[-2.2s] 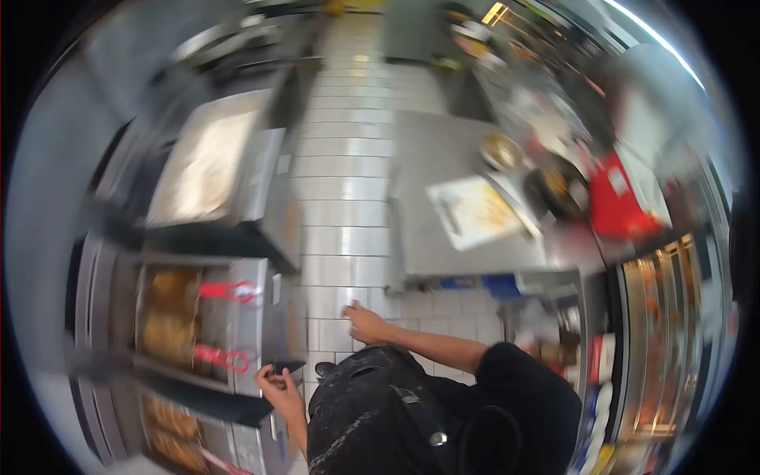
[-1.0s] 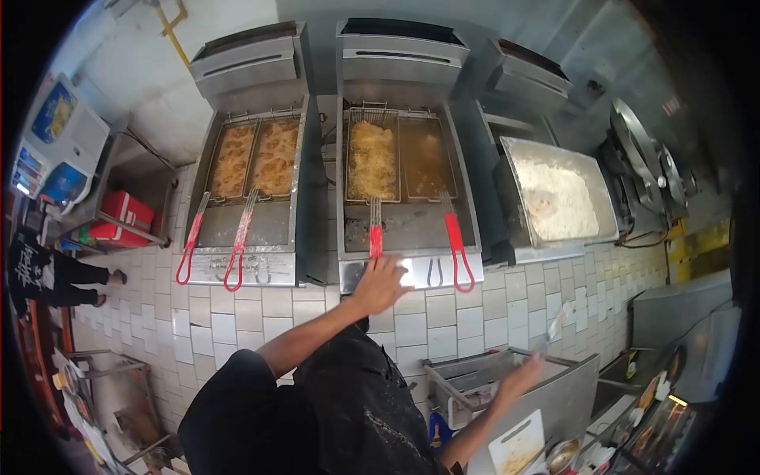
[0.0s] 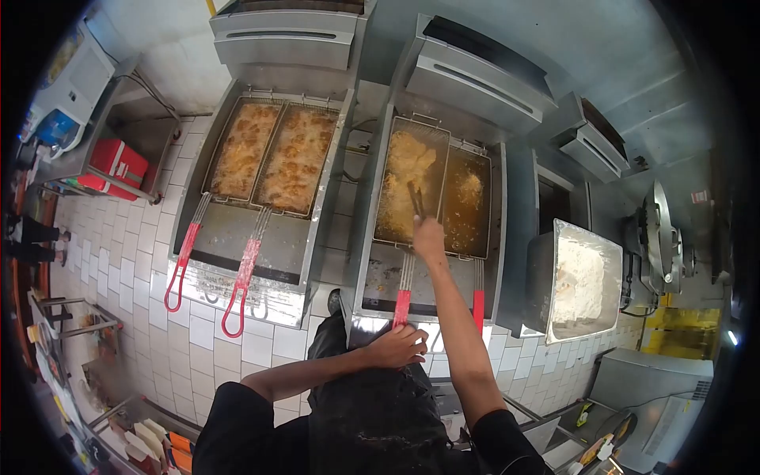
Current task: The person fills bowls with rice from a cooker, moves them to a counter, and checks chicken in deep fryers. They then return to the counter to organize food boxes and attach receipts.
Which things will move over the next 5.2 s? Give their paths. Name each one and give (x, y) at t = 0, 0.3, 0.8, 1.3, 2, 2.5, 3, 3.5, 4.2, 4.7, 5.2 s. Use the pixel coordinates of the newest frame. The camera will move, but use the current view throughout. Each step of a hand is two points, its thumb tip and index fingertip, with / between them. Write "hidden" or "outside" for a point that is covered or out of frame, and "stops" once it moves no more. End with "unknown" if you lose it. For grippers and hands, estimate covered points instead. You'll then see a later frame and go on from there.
metal tongs: (417, 202) (425, 203) (491, 218) (488, 229) (530, 349) (528, 418) (478, 474) outside stops
piece of fried chicken: (470, 190) (470, 190) (475, 190) (462, 212) (466, 202) (466, 202) hidden hidden hidden hidden hidden
left hand: (423, 362)/(421, 350) (424, 363)/(423, 351) (427, 366)/(423, 356) (445, 360)/(440, 353) (446, 367)/(443, 360) (453, 408)/(463, 409) outside outside unknown
right hand: (417, 217)/(425, 223) (430, 219)/(432, 225) (495, 242)/(496, 243) (496, 244)/(502, 248) (534, 391)/(531, 383) (521, 445)/(524, 446) outside outside outside outside outside

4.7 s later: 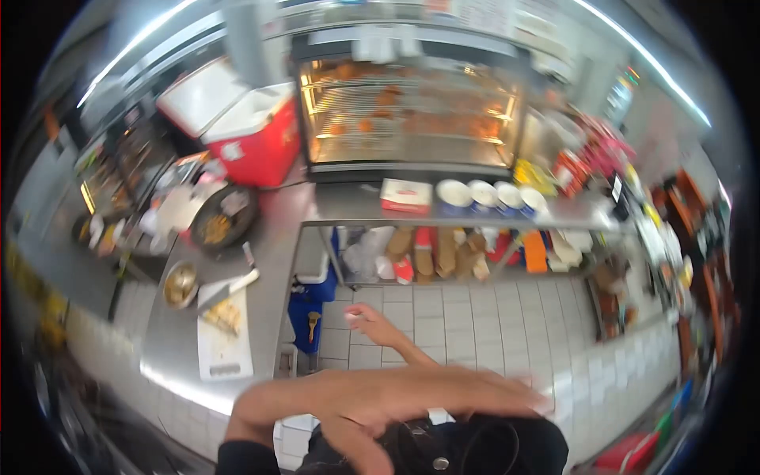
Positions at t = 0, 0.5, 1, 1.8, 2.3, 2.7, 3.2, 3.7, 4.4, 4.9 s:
left hand: outside/(513, 405) (364, 394)/(360, 371) (351, 393)/(379, 389) (383, 323)/(386, 327) (334, 367)/(328, 375) (356, 296)/(351, 298) (353, 279)/(349, 279) (361, 264)/(357, 260) (375, 277)/(378, 276) (391, 278)/(393, 280)
right hand: (352, 317)/(347, 311) (390, 376)/(354, 367) (374, 409)/(372, 391) (421, 360)/(423, 359) (460, 356)/(461, 357) (435, 304)/(433, 304) (449, 276)/(449, 281) (452, 267)/(450, 269) (450, 277)/(449, 275) (500, 303)/(506, 296)

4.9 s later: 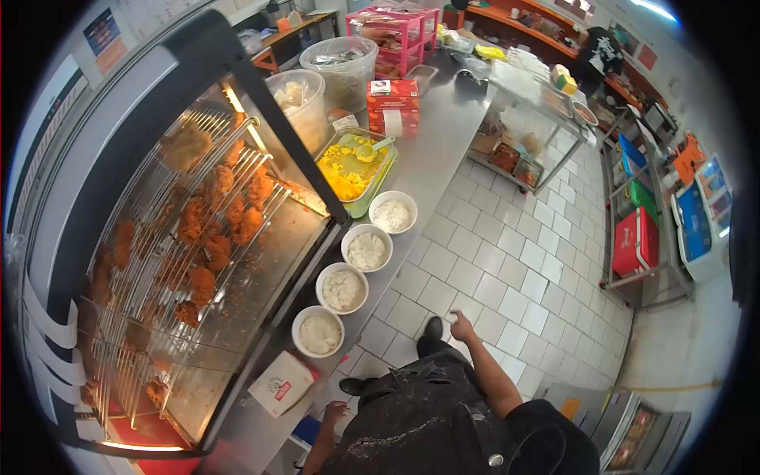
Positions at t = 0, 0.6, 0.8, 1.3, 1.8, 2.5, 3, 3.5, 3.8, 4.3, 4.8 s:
white paper receipt: (393, 122) (393, 122) (393, 122) (393, 122) (392, 131) (395, 130) (397, 132) (402, 131) (405, 129) (407, 134) (404, 127)
left hand: (346, 408)/(348, 403) (434, 292)/(431, 290) (454, 240)/(451, 238) (390, 124)/(378, 125) (394, 144)/(394, 151) (397, 146)/(399, 153) (400, 152)/(400, 158) (410, 156)/(411, 161) (415, 156)/(416, 162) (417, 159)/(419, 166) (428, 173)/(427, 177)
right hand: (452, 328)/(449, 312) (507, 304)/(497, 287) (509, 285)/(501, 266) (513, 292)/(509, 285) (498, 175)/(490, 170) (412, 107)/(408, 86) (412, 110)/(409, 88) (409, 102)/(411, 85) (408, 89)/(411, 73) (408, 95)/(413, 79) (431, 126)/(436, 114)

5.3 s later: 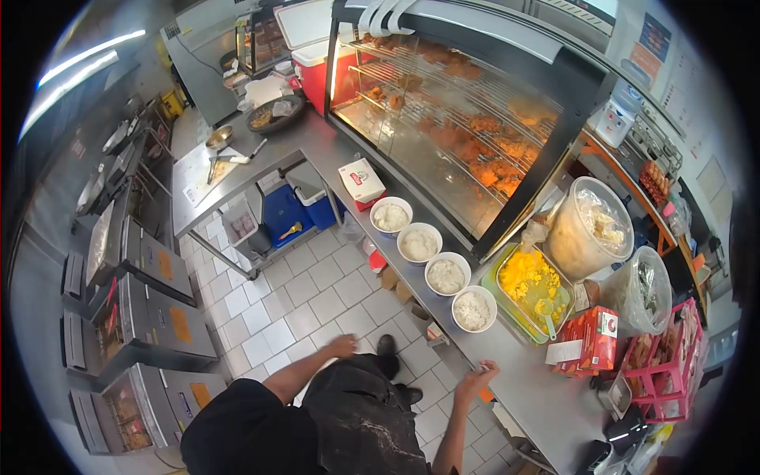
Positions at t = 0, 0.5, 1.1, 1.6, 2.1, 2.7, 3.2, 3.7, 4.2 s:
left hand: (354, 353)/(351, 353) (301, 338)/(299, 336) (311, 285)/(313, 286) (308, 195)/(310, 196) (357, 176)/(353, 175) (357, 178)/(351, 175) (361, 185)/(364, 186) (356, 179)/(361, 181) (325, 157)/(337, 164)
right hand: (481, 372)/(486, 363) (399, 338)/(393, 334) (356, 277)/(353, 265) (340, 211)/(344, 200) (355, 181)/(360, 172) (357, 167)/(365, 162) (370, 174)/(377, 167) (377, 184)/(381, 183) (369, 168)/(368, 160)

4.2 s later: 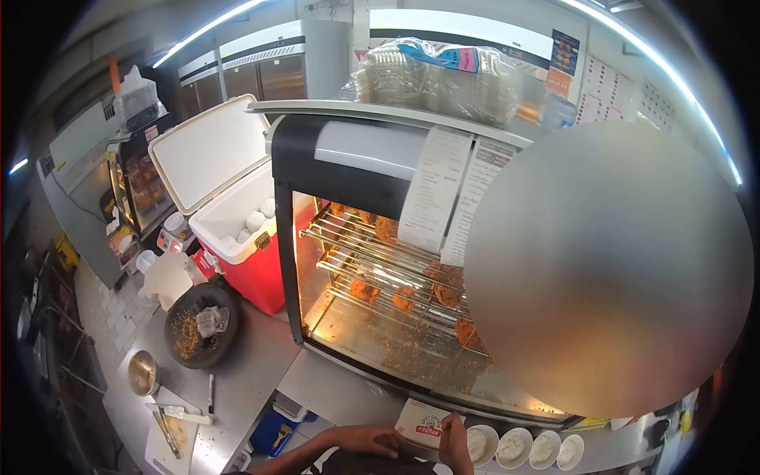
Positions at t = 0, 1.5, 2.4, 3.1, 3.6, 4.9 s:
left hand: (395, 454)/(403, 444) (387, 458)/(388, 453) (380, 468)/(374, 467) outside outside outside
right hand: (448, 431)/(446, 426) (430, 438)/(433, 430) (427, 435)/(429, 433) (429, 438)/(428, 433) (433, 436)/(435, 425) (431, 434)/(438, 420)

